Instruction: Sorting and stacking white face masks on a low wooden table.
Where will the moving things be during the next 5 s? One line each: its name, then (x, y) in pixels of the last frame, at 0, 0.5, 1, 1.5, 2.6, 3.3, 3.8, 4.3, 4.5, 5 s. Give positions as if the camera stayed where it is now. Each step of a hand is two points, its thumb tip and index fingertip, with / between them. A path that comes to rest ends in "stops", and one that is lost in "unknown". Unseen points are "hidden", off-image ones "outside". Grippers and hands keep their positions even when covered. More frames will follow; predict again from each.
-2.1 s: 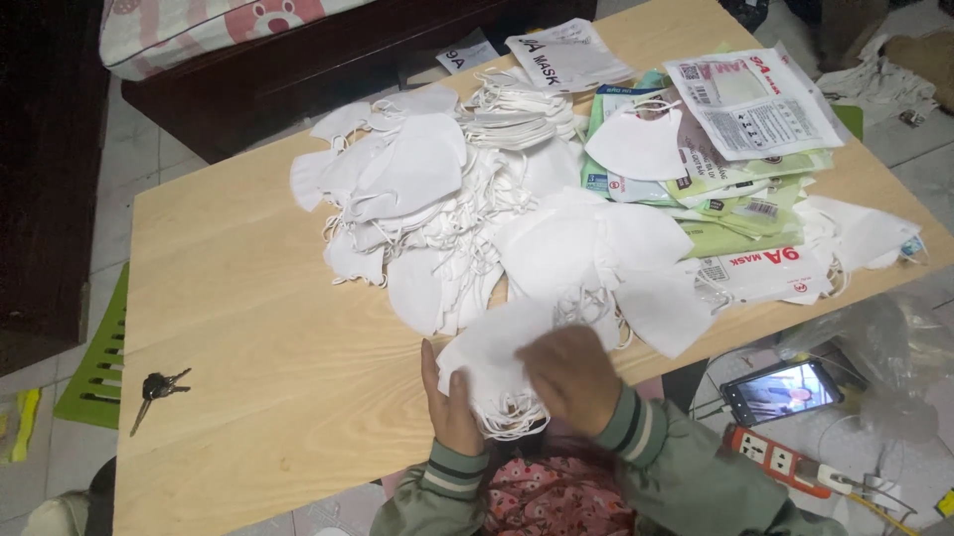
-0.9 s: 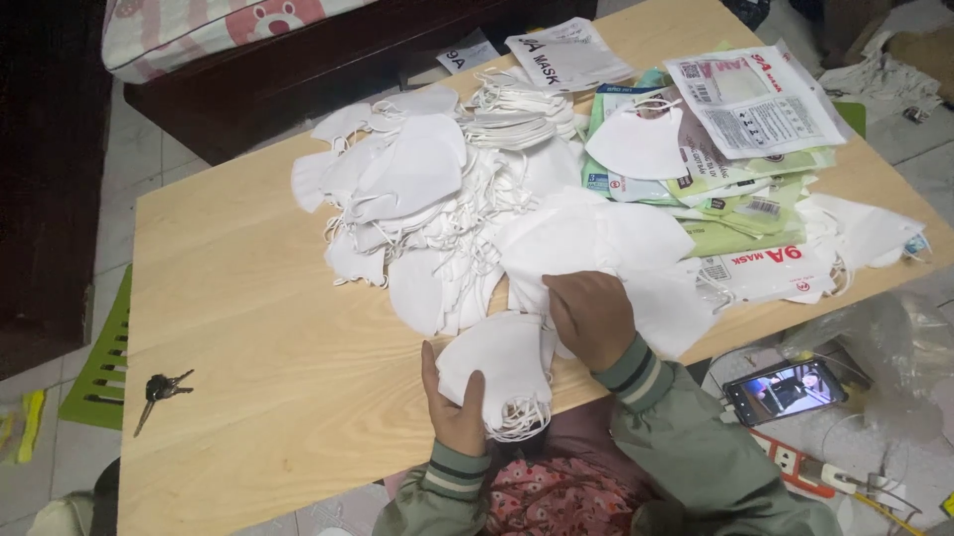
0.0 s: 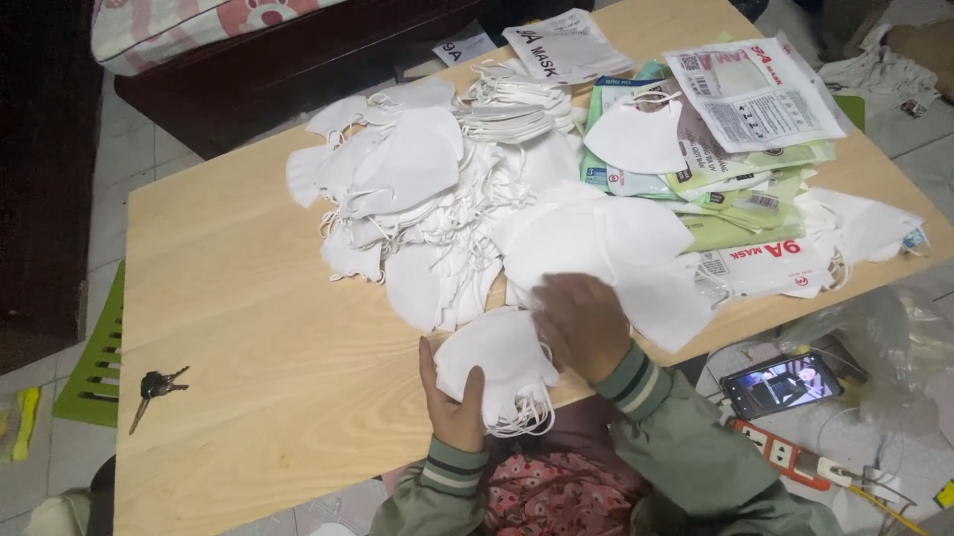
thick stack of white masks: (496, 366) (497, 366) (487, 372) (477, 350) (482, 350) (480, 363) (488, 348) (486, 348) (480, 359) (493, 352)
white folded face mask: (555, 253) (559, 274) (486, 350) (473, 340) hidden hidden hidden hidden hidden hidden
white folded face mask: hidden hidden hidden hidden (556, 250) (498, 317) (485, 338) hidden hidden hidden
white folded face mask: hidden hidden hidden hidden hidden hidden (558, 250) (559, 267) (500, 323) (493, 340)
left hand: (476, 376)/(426, 344) (477, 376)/(427, 344) (478, 377)/(427, 342) (459, 365)/(406, 337) (449, 351)/(460, 335) (438, 350)/(463, 337) (454, 354)/(465, 338) (462, 356)/(460, 336) (447, 354)/(459, 329) (474, 362)/(453, 328)
right hand: (537, 318)/(538, 287) (555, 317)/(550, 295) (500, 398)/(501, 385) (564, 307)/(556, 287) (552, 296)/(550, 262) (523, 345)/(513, 325) (533, 314)/(540, 282) (556, 304)/(554, 288) (517, 362)/(511, 351) (542, 310)/(541, 282)

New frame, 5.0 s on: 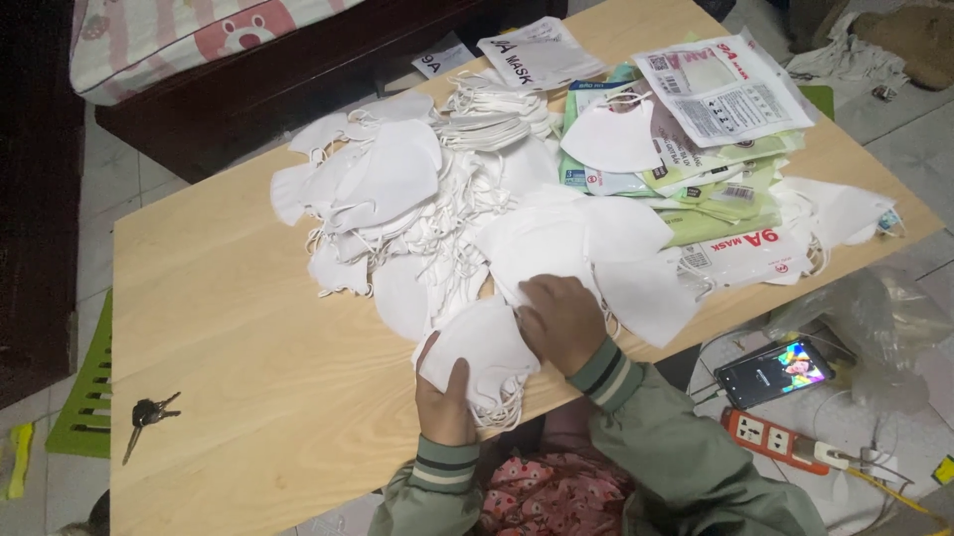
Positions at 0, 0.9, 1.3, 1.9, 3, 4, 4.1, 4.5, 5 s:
white folded face mask: (537, 253) (536, 260) (509, 297) (479, 346) hidden hidden hidden hidden hidden
white folded face mask: hidden hidden hidden (537, 254) (477, 338) hidden hidden hidden hidden
white folded face mask: hidden hidden hidden hidden (538, 256) (500, 313) (485, 336) (480, 347) hidden
left hand: (462, 369)/(440, 337) (464, 370)/(426, 340) (457, 364)/(427, 340) (463, 370)/(429, 338) (460, 371)/(431, 339) (450, 366)/(431, 339) (437, 365)/(431, 338) (465, 371)/(432, 339) (465, 374)/(430, 342)
right hand: (525, 313)/(522, 285) (537, 304)/(530, 289) (517, 341)/(510, 327) (524, 312)/(526, 285) (514, 357)/(512, 347) (517, 344)/(510, 331) (505, 375)/(493, 365) (515, 339)/(512, 324) (547, 301)/(540, 282)

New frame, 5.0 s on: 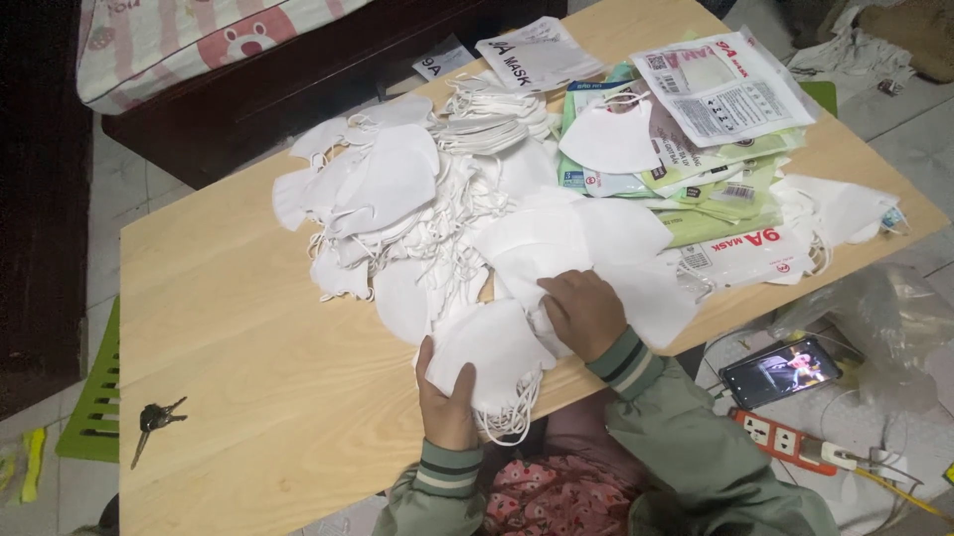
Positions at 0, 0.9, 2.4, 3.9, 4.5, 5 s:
thick stack of white masks: (487, 359) (489, 361) (478, 387) (478, 388) (479, 368) (488, 363)
white folded face mask: (537, 262) (486, 348) hidden hidden hidden hidden
white folded face mask: hidden (539, 247) (492, 339) (485, 337) (484, 347) (492, 353)
left hand: (467, 374)/(432, 343) (470, 374)/(433, 342) (412, 385)/(456, 371) (463, 383)/(466, 360) (456, 371)/(467, 379) (461, 369)/(473, 373)
right hand: (549, 301)/(542, 282) (536, 309)/(526, 287) (528, 394)/(515, 384) (520, 370)/(517, 358) (509, 381)/(505, 363) (539, 275)/(557, 221)

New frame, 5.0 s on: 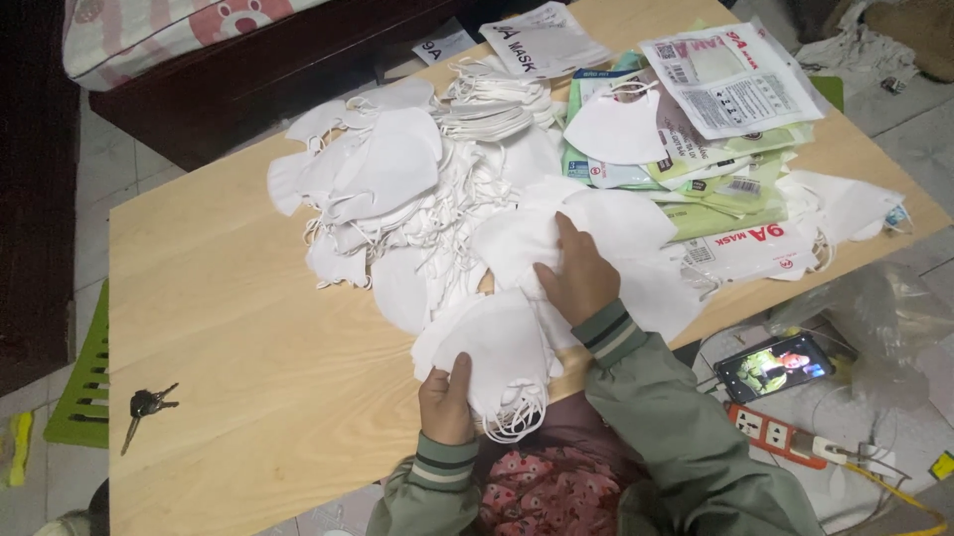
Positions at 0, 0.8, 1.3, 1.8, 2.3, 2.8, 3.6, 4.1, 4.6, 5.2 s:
white folded face mask: (525, 247) (486, 365) (495, 353) hidden hidden hidden hidden hidden hidden hidden
white folded face mask: hidden hidden hidden (549, 258) (545, 257) (543, 262) (500, 347) hidden hidden hidden
white folded face mask: hidden hidden hidden hidden hidden hidden (537, 253) (536, 253) (524, 307) (489, 348)
left hand: (460, 362)/(472, 365) (446, 365)/(465, 352) (457, 365)/(470, 351) (458, 366)/(469, 352) (458, 365)/(470, 352) (459, 365)/(471, 350) (462, 365)/(471, 349) (466, 368)/(467, 349) (459, 367)/(464, 353) (429, 371)/(431, 356)
right hand: (541, 269)/(561, 214) (528, 375)/(514, 358) (555, 302)/(548, 263) (558, 286)/(555, 274) (551, 289)/(552, 281) (579, 288)/(579, 268) (544, 302)/(544, 280) (540, 286)/(543, 279) (548, 335)/(549, 336) (529, 353)/(536, 323)

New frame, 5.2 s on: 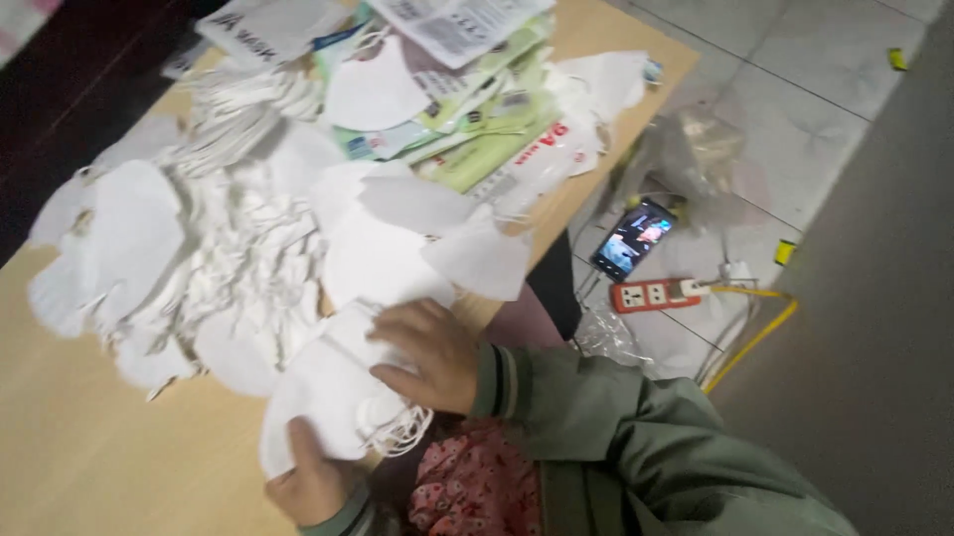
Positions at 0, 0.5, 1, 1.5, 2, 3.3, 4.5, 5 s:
thick stack of white masks: (346, 390) (351, 385) (375, 372) (332, 249) (355, 256) (364, 252) stops
thin stack of white masks: hidden (292, 415) (280, 424) (304, 428) (306, 446) (346, 420) (368, 408) (362, 421)
left hand: (295, 430)/(296, 411) (267, 436)/(280, 412) (256, 445)/(268, 420) (255, 474)/(265, 443) (252, 504)/(260, 476) (301, 458)/(251, 464) (333, 432)/(338, 406) (356, 429)/(349, 406)
right hand: (378, 369)/(372, 335) (382, 404)/(372, 319) (397, 394)/(382, 309) (353, 273)/(371, 184) (381, 275)/(376, 221) (384, 389)/(367, 337) (399, 349)/(396, 339) (371, 384)/(363, 374)

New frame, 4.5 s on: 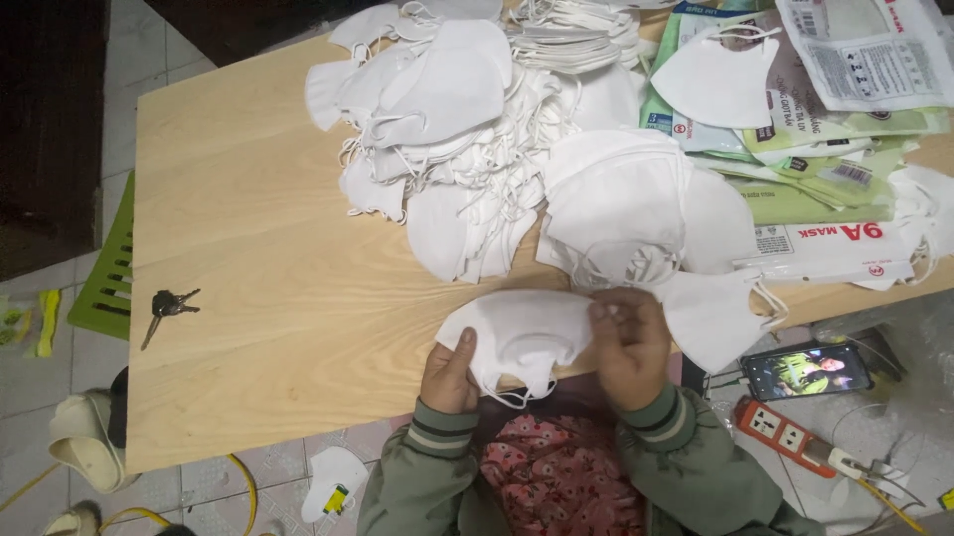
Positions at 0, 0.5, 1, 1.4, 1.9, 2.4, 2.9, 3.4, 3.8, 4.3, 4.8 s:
thin stack of white masks: (516, 337) (505, 343) (505, 340) (502, 338) (503, 336) (499, 334) (475, 326) (490, 332) stops
white folded face mask: (713, 317) (713, 317) (690, 299) (689, 330) (685, 331) (680, 370) (507, 344) (509, 391) (504, 402) (503, 327) (497, 328)
left hand: (464, 334)/(475, 317) (483, 344)/(483, 322) (480, 340)/(484, 324) (479, 338)/(483, 322) (479, 336)/(483, 321) (476, 336)/(481, 319) (440, 333)/(470, 313) (472, 336)/(482, 325) (467, 332)/(478, 318) (455, 329)/(474, 318) (480, 340)/(477, 320)
right hand: (593, 310)/(595, 299) (553, 321)/(550, 308) (665, 306)/(679, 258) (670, 304)/(677, 269) (679, 300)/(689, 267) (669, 332)/(665, 296) (554, 313)/(554, 295) (521, 370)/(531, 303) (507, 398)/(511, 364) (557, 321)/(555, 319) (551, 338)/(549, 311)

